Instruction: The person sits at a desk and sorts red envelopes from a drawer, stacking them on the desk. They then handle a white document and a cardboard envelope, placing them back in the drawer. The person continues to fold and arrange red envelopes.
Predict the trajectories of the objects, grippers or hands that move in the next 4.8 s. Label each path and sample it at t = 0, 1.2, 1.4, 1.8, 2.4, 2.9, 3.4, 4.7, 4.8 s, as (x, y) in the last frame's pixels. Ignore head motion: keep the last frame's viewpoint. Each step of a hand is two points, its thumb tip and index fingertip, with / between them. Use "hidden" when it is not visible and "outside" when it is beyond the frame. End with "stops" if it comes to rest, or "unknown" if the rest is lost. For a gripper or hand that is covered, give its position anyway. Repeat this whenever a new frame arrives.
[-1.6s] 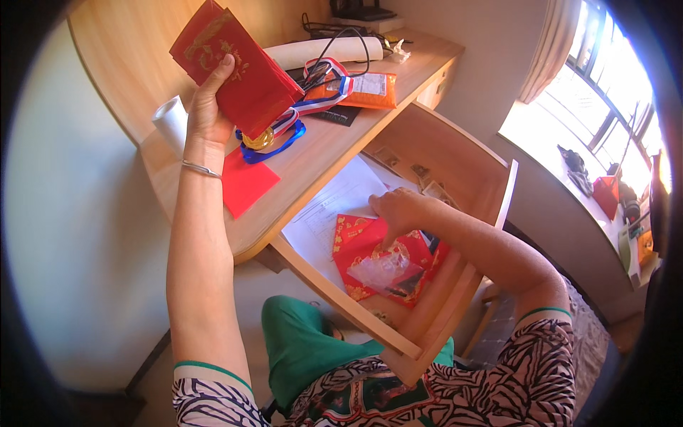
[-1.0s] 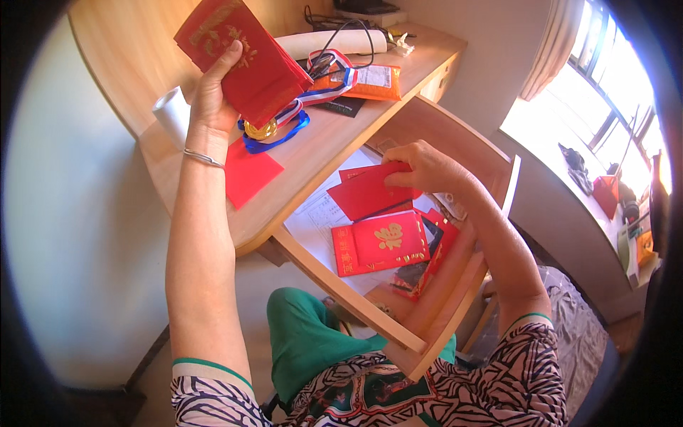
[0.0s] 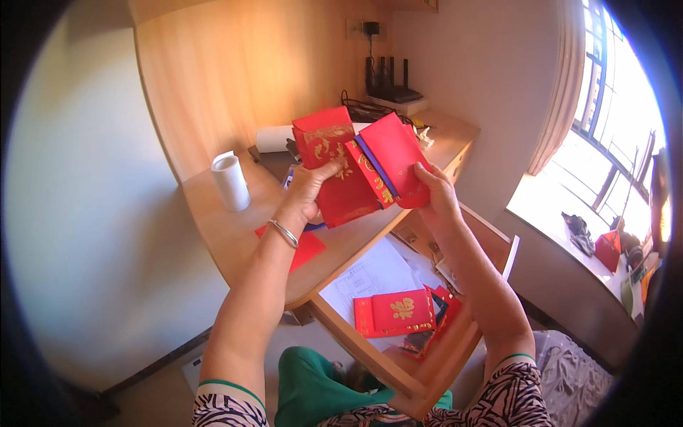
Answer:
stack of red envelopes: (333, 165) (348, 182) (338, 181) (336, 180) (336, 180) (345, 183) (348, 184) stops
small red envelope with gold logo: (395, 156) (375, 167) (393, 160) (414, 147) (384, 157) (383, 161) (407, 152) (424, 148) (423, 146)
purple cartoon envelope: (377, 167) (351, 178) (354, 163) (357, 161) (345, 154) (347, 154) (372, 156) (400, 132) (395, 133)
left hand: (340, 159)/(338, 151) (355, 171)/(352, 165) (347, 169)/(343, 160) (344, 167)/(339, 160) (348, 169)/(344, 163) (359, 176)/(357, 168) (362, 183)/(357, 169) stops
right hand: (419, 163)/(413, 162) (399, 176)/(397, 178) (414, 171)/(405, 174) (435, 161)/(430, 162) (401, 178)/(404, 173) (399, 179)/(407, 172) (411, 173)/(413, 170) (415, 166)/(409, 160) (418, 165)/(413, 159)

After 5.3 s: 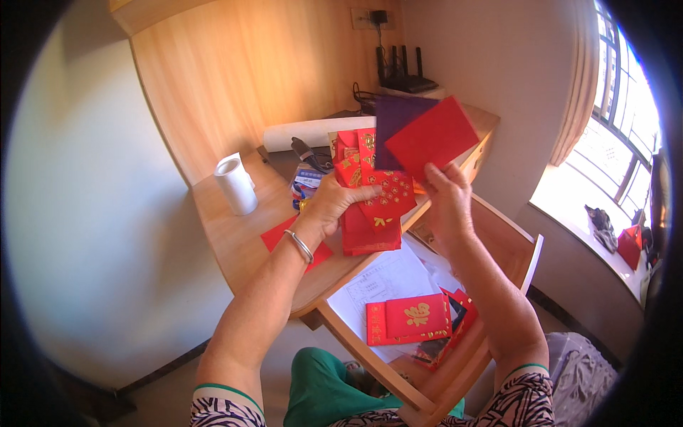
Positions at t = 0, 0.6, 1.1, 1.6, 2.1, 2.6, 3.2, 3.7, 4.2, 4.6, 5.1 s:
stack of red envelopes: (367, 192) (345, 177) (353, 183) (339, 169) (360, 168) (346, 159) (352, 167) (360, 166) (355, 166) stops
small red envelope with gold logo: (432, 141) (417, 206) (424, 201) (430, 138) (389, 160) (360, 168) (361, 191) (364, 191) (361, 187) stops
purple cartoon envelope: (398, 126) (380, 180) (381, 180) (361, 156) (422, 148) (321, 142) (362, 166) (390, 184) (387, 178) (388, 180) (384, 175)
red envelope with gold Fu character: (415, 316) (415, 316) (415, 316) (415, 316) (415, 316) (415, 316) (415, 316) (415, 316) (411, 318) (420, 304) (441, 272)
left hand: (378, 188)/(374, 171) (347, 158)/(351, 150) (358, 169)/(356, 152) (339, 151)/(338, 145) (361, 160)/(361, 149) (368, 161)/(361, 143) (370, 175)/(364, 153) (370, 172)/(368, 158) (370, 168)/(366, 154) (372, 168)/(367, 154) (367, 165)/(363, 154)
right hand: (431, 162)/(429, 154) (420, 191)/(420, 171) (421, 188)/(425, 162) (437, 160)/(428, 163) (402, 183)/(403, 187) (396, 178)/(402, 155) (364, 197)/(388, 158) (402, 181)/(402, 168) (419, 329)/(414, 294) (419, 305)/(425, 295) (448, 262)/(447, 256)

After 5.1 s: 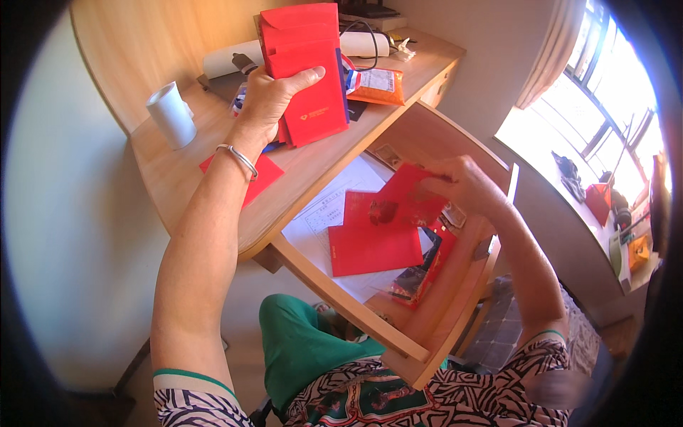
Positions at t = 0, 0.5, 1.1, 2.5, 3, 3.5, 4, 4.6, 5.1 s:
red envelope with gold Fu character: (414, 194) (379, 83) (322, 74) (315, 70) (315, 71) (315, 70) (314, 70) (314, 69) (303, 63)
long plain red envelope: (376, 248) (376, 248) (376, 248) (384, 268) (386, 254) (384, 250) (384, 269) (418, 159) (371, 54)
long red envelope with flap: hidden (363, 229) (363, 229) (349, 241) (336, 249) (336, 252) (353, 229) (387, 181) (332, 60)
right hand: (421, 182)/(418, 177) (394, 71)/(386, 75) (336, 74)/(357, 79) (377, 272)/(375, 234) (379, 247)/(379, 231) (373, 248)/(368, 225) (368, 262)/(368, 235) (420, 140)/(409, 129) (386, 42)/(378, 35)

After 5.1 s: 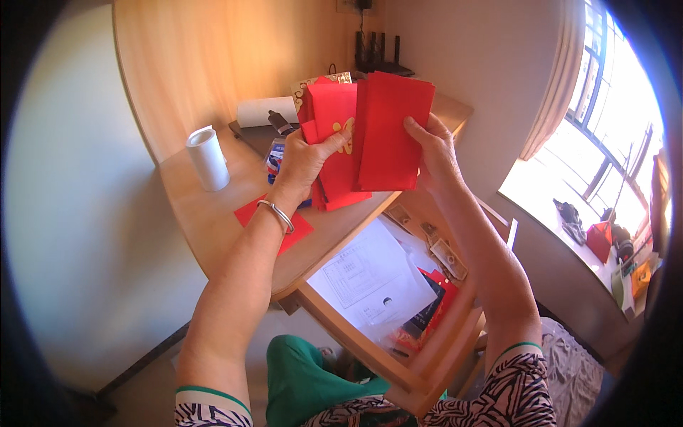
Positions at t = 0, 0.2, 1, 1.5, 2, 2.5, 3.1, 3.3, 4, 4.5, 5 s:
stack of red envelopes: (332, 143) (334, 142) (301, 121) (286, 116) (297, 115) (295, 120) (289, 123) (282, 112) (330, 361) (296, 380) (326, 394)
red envelope with gold Fu character: (337, 135) (330, 121) (281, 103) (260, 102) (264, 103) (300, 109) (292, 111) (283, 94) (310, 342) (280, 373) (308, 388)
long plain red envelope: (395, 132) (381, 133) (386, 161) (360, 172) (362, 178) stops
long red envelope with flap: (362, 133) (350, 122) (326, 115) (307, 109) (321, 110) (389, 111) (429, 98) (411, 121) (370, 373) (336, 377) (365, 394)
left hand: (350, 134)/(346, 125) (352, 135)/(348, 129) (305, 108)/(297, 101) (284, 101)/(271, 96) (292, 101)/(281, 94) (295, 101)/(288, 98) (286, 99)/(277, 93) (268, 88)/(264, 84) (338, 353)/(334, 331) (319, 381)/(310, 362) (349, 398)/(339, 376)
right hand: (406, 116)/(399, 108) (395, 116)/(389, 105) (395, 146)/(403, 134) (367, 168)/(384, 138) (361, 146)/(365, 144) (437, 118)/(429, 115) (453, 110)/(442, 106) (440, 108)/(427, 106) (359, 310)/(362, 295) (379, 361)/(370, 321) (400, 354)/(386, 334)

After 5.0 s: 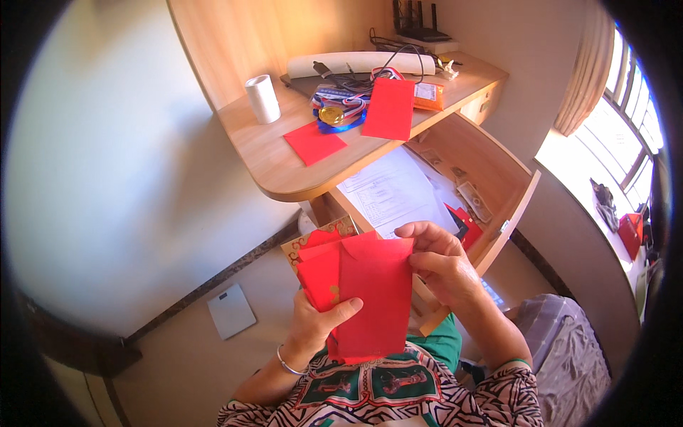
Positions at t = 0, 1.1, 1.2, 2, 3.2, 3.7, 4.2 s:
stack of red envelopes: (339, 292) (366, 320) (359, 316) (342, 332) (335, 322) (335, 321) (329, 321)
long red envelope with flap: (375, 297) (392, 308) (389, 303) (369, 324) (361, 328) (364, 341) (364, 341)
left hand: (359, 299)/(354, 278) (380, 335)/(381, 308) (378, 331)/(377, 303) (354, 346)/(353, 314) (343, 350)/(342, 312) (342, 356)/(340, 308) (339, 359)/(337, 311)
right hand: (411, 261)/(399, 234) (417, 248)/(421, 244) (420, 244)/(422, 242) (378, 303)/(383, 276) (372, 343)/(371, 322) (383, 364)/(373, 344) (396, 366)/(371, 353)

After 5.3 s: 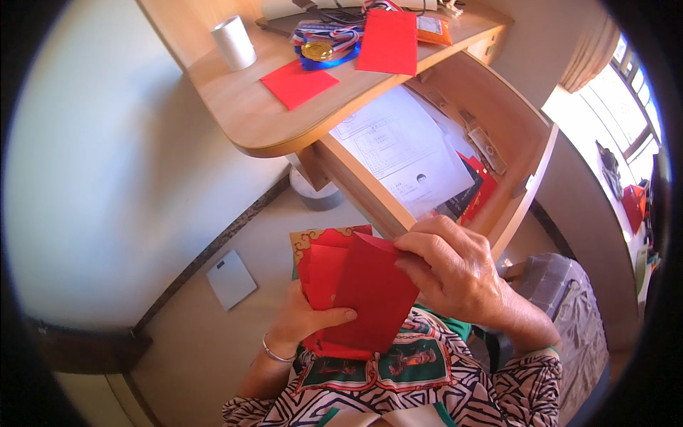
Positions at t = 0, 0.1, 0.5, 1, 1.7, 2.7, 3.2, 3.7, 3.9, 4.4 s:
stack of red envelopes: (337, 291) (340, 291) (342, 293) (345, 297) (347, 299) (350, 297) (354, 292) stops
long red envelope with flap: (374, 294) (373, 290) (377, 293) (384, 294) (388, 298) (398, 297) (402, 293) (409, 288) stops
left hand: (356, 314)/(349, 271) (358, 312)/(352, 272) (361, 311)/(356, 274) (368, 318)/(360, 279) (369, 325)/(363, 282) (375, 326)/(366, 282) (382, 324)/(368, 280) (392, 327)/(369, 272) stops
right hand: (398, 264)/(402, 235) (398, 267)/(397, 239) (408, 261)/(395, 233) (413, 256)/(409, 238) (414, 267)/(409, 248) (426, 254)/(419, 233) (426, 247)/(429, 233) (430, 244)/(437, 229) stops

